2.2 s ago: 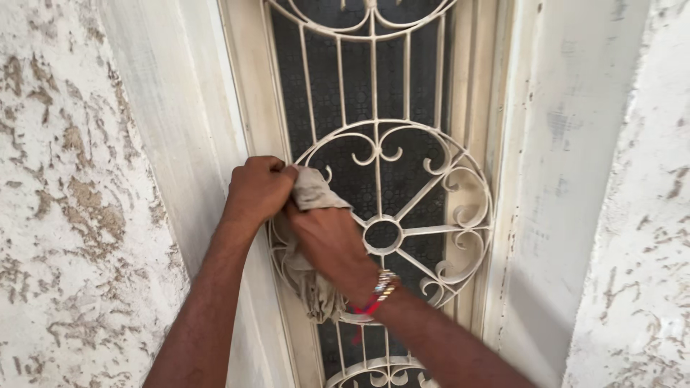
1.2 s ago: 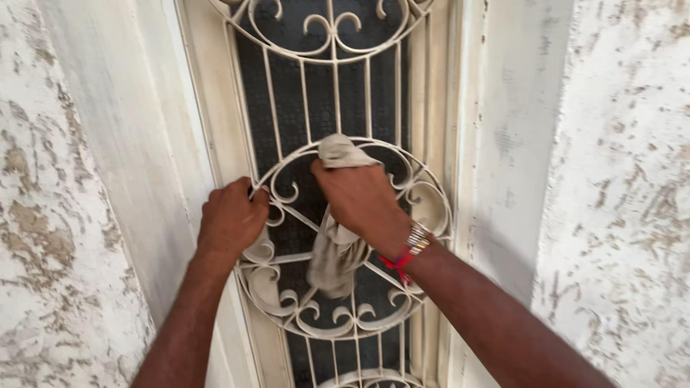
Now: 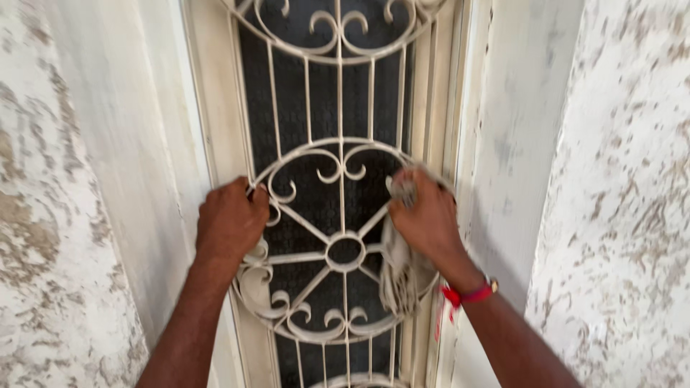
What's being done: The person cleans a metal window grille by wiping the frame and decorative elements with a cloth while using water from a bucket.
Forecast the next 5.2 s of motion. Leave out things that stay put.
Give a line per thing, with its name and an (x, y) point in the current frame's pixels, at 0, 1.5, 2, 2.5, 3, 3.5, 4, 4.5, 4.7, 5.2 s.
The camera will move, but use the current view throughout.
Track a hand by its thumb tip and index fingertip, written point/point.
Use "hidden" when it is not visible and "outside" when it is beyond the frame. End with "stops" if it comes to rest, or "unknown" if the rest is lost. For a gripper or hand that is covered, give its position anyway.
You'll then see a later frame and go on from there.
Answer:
grey-beige cleaning cloth: (401, 242) (416, 279) (448, 277) (395, 270) (435, 306) (447, 272) (423, 314) (413, 242) (394, 295) (385, 136)
left hand: (261, 189)/(250, 198) (260, 189)/(248, 198) (262, 189)/(248, 197) (261, 190)/(247, 195) (259, 190)/(248, 208) (319, 263)/(290, 226) (311, 308)/(309, 274) (296, 323)/(277, 287) (295, 320)/(280, 286) (270, 315)/(261, 288)
right hand: (399, 208)/(396, 186) (423, 263)/(415, 248) (440, 285)/(428, 264) (415, 251)/(429, 217) (424, 321)/(414, 295) (419, 271)/(424, 242) (413, 254)/(415, 225) (388, 251)/(392, 226) (385, 295)/(367, 286) (355, 148)/(362, 108)

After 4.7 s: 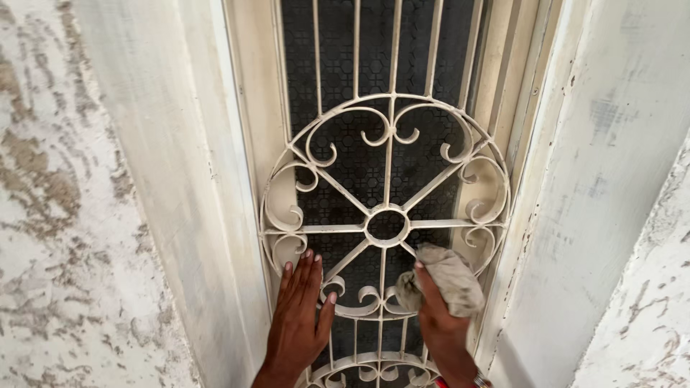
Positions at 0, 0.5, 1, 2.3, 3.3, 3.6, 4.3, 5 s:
grey-beige cleaning cloth: (444, 280) (452, 92) (316, 220) (333, 301) (426, 308) (388, 310) (495, 288) (492, 344)
left hand: (331, 295)/(316, 258) (306, 288)/(297, 259) (283, 282)/(249, 247) (302, 378)/(281, 348) (295, 250)/(299, 219) (295, 250)/(298, 219) (291, 249)/(297, 217) (292, 258)/(298, 221)
right hand: (432, 279)/(415, 268) (412, 106)/(427, 55) (306, 264)/(275, 249) (305, 327)/(290, 312) (453, 332)/(443, 322) (385, 331)/(389, 309) (479, 285)/(495, 258) (536, 361)/(514, 325)

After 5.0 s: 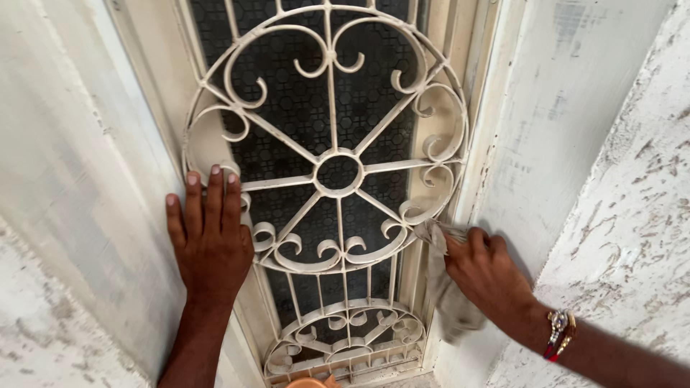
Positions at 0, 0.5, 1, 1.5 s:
grey-beige cleaning cloth: (450, 278) (410, 285) (444, 179) (413, 274)
right hand: (490, 287)/(469, 258) (422, 270)/(415, 268) (419, 222)/(430, 167) (394, 304)/(392, 268)

